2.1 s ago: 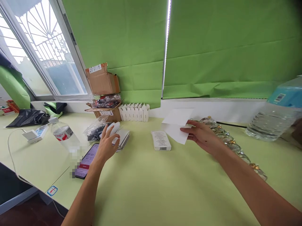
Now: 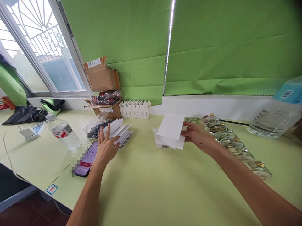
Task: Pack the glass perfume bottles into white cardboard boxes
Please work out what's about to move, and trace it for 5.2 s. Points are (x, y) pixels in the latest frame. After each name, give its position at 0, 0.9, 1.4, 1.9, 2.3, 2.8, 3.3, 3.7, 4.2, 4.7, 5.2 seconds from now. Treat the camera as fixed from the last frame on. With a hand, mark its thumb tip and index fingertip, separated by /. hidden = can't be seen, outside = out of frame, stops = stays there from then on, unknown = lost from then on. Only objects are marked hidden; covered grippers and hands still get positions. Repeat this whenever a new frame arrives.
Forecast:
white folded cardboard insert: (171, 131) (135, 134) (122, 128) (120, 132) (119, 136) (119, 137) stops
small white printed box: (161, 143) (161, 143) (161, 143) (161, 143) (161, 143) (161, 143) (158, 136) (154, 131) (156, 132) (154, 127) (150, 111)
left hand: (118, 143)/(120, 137) (113, 134)/(116, 131) (110, 134)/(112, 131) (120, 138)/(117, 128) (110, 134)/(111, 125) (112, 134)/(116, 127) (123, 136)/(122, 128) (136, 143)/(136, 139) (140, 147)/(140, 143) (140, 150)/(144, 147) (141, 154)/(146, 155)
right hand: (178, 132)/(174, 124) (144, 134)/(142, 131) (130, 131)/(128, 129) (128, 139)/(126, 134) (128, 138)/(131, 132) (128, 137)/(129, 134) (154, 142)/(162, 132) (157, 141)/(158, 124) (155, 139)/(165, 125) (156, 129)/(157, 126) (153, 113)/(152, 109)

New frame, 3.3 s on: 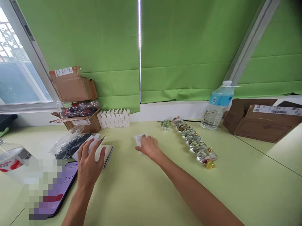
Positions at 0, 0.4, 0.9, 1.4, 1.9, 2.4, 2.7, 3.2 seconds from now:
small white printed box: (139, 142) (136, 137) (138, 138) (136, 133) (131, 118) stops
left hand: (105, 149)/(103, 140) (119, 153)/(119, 149) (123, 157)/(123, 153) (124, 160)/(128, 156) (125, 164)/(130, 164) (126, 162)/(130, 161) (127, 161)/(129, 160) (122, 158)/(123, 157)
right hand: (137, 148)/(143, 137) (139, 147)/(138, 131) (137, 146)/(145, 130) (137, 135)/(138, 132) (133, 120)/(132, 116) (135, 131)/(134, 127) (151, 155)/(152, 160) (159, 164)/(161, 171)

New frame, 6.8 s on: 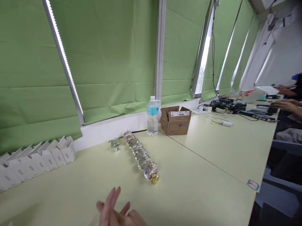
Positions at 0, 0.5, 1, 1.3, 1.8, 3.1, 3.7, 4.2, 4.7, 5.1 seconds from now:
small white printed box: (68, 150) (68, 150) (68, 150) (68, 150) (68, 150) (65, 151) (74, 155) (75, 162) (79, 177) (73, 187)

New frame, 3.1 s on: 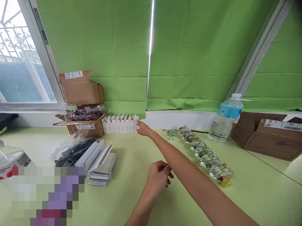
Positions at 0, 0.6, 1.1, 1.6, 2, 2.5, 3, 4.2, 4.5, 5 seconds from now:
small white printed box: (136, 125) (144, 130) (148, 134) (157, 145) (154, 149) (158, 151) (158, 152) (165, 145) stops
left hand: (170, 167)/(173, 171) (168, 167)/(169, 171) (166, 166)/(168, 171) (160, 160)/(157, 155) (159, 160)/(151, 153) (158, 159)/(152, 151) (155, 160)/(150, 149) (154, 161)/(155, 158) (149, 157)/(148, 153) (115, 156)/(114, 151)
right hand: (139, 131)/(136, 126) (143, 137)/(139, 134) (156, 138)/(151, 132) (161, 140)/(159, 143) (159, 147)/(161, 156) (166, 150)/(172, 158) (167, 153)/(165, 148) (171, 187)/(180, 198) (163, 189)/(168, 200) (163, 188)/(167, 199)

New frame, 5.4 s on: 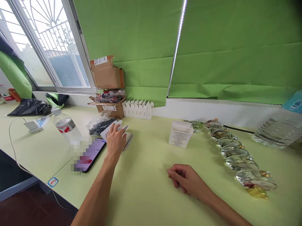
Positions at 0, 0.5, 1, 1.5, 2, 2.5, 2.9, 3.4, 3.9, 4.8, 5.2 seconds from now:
white folded cardboard insert: (126, 134) (126, 134) (132, 127) (167, 149) (181, 152) (179, 151) (181, 151) (200, 122) (198, 116) (199, 117) (198, 120)
left hand: (125, 133)/(126, 132) (123, 135)/(124, 137) (128, 129)/(130, 125) (156, 141)/(155, 135) (173, 160)/(173, 148) (177, 165)/(173, 146) (176, 166)/(173, 145) (169, 156)/(167, 147) (169, 147)/(167, 138) (183, 133)/(178, 127) (182, 134)/(178, 128)
right hand: (168, 170)/(172, 180) (168, 171)/(172, 181) (168, 170)/(173, 181) (175, 163)/(167, 158) (187, 153)/(173, 154) (186, 155)/(175, 157) (180, 160)/(175, 156) (204, 131)/(198, 123) (204, 123)/(198, 115) (202, 123)/(196, 118) (201, 126)/(197, 125)

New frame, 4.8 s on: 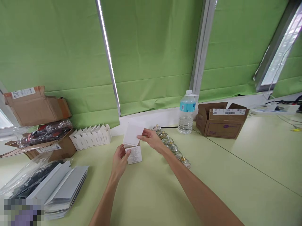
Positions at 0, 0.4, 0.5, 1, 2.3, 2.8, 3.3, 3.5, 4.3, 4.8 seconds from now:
white folded cardboard insert: (133, 134) (134, 137) (133, 137) (133, 138) (131, 142) hidden hidden hidden hidden hidden
small white printed box: (134, 154) (134, 155) (134, 155) (134, 155) (133, 154) (133, 153) (133, 152) (133, 151) (126, 149) (126, 149)
left hand: (130, 150)/(128, 144) (129, 152)/(128, 145) (129, 152)/(128, 145) (129, 153)/(128, 146) (129, 153)/(127, 146) (129, 153)/(127, 145) (132, 158)/(131, 150) (133, 160)/(131, 151) (127, 159)/(125, 152) (119, 152)/(119, 149)
right hand: (138, 138)/(136, 133) (139, 139)/(138, 138) (139, 140)/(137, 139) (135, 138)/(135, 132) (136, 140)/(134, 139) (137, 142)/(134, 145) (136, 149)/(134, 146) (141, 137)/(138, 133) (151, 147)/(149, 143) (146, 138)/(151, 132)

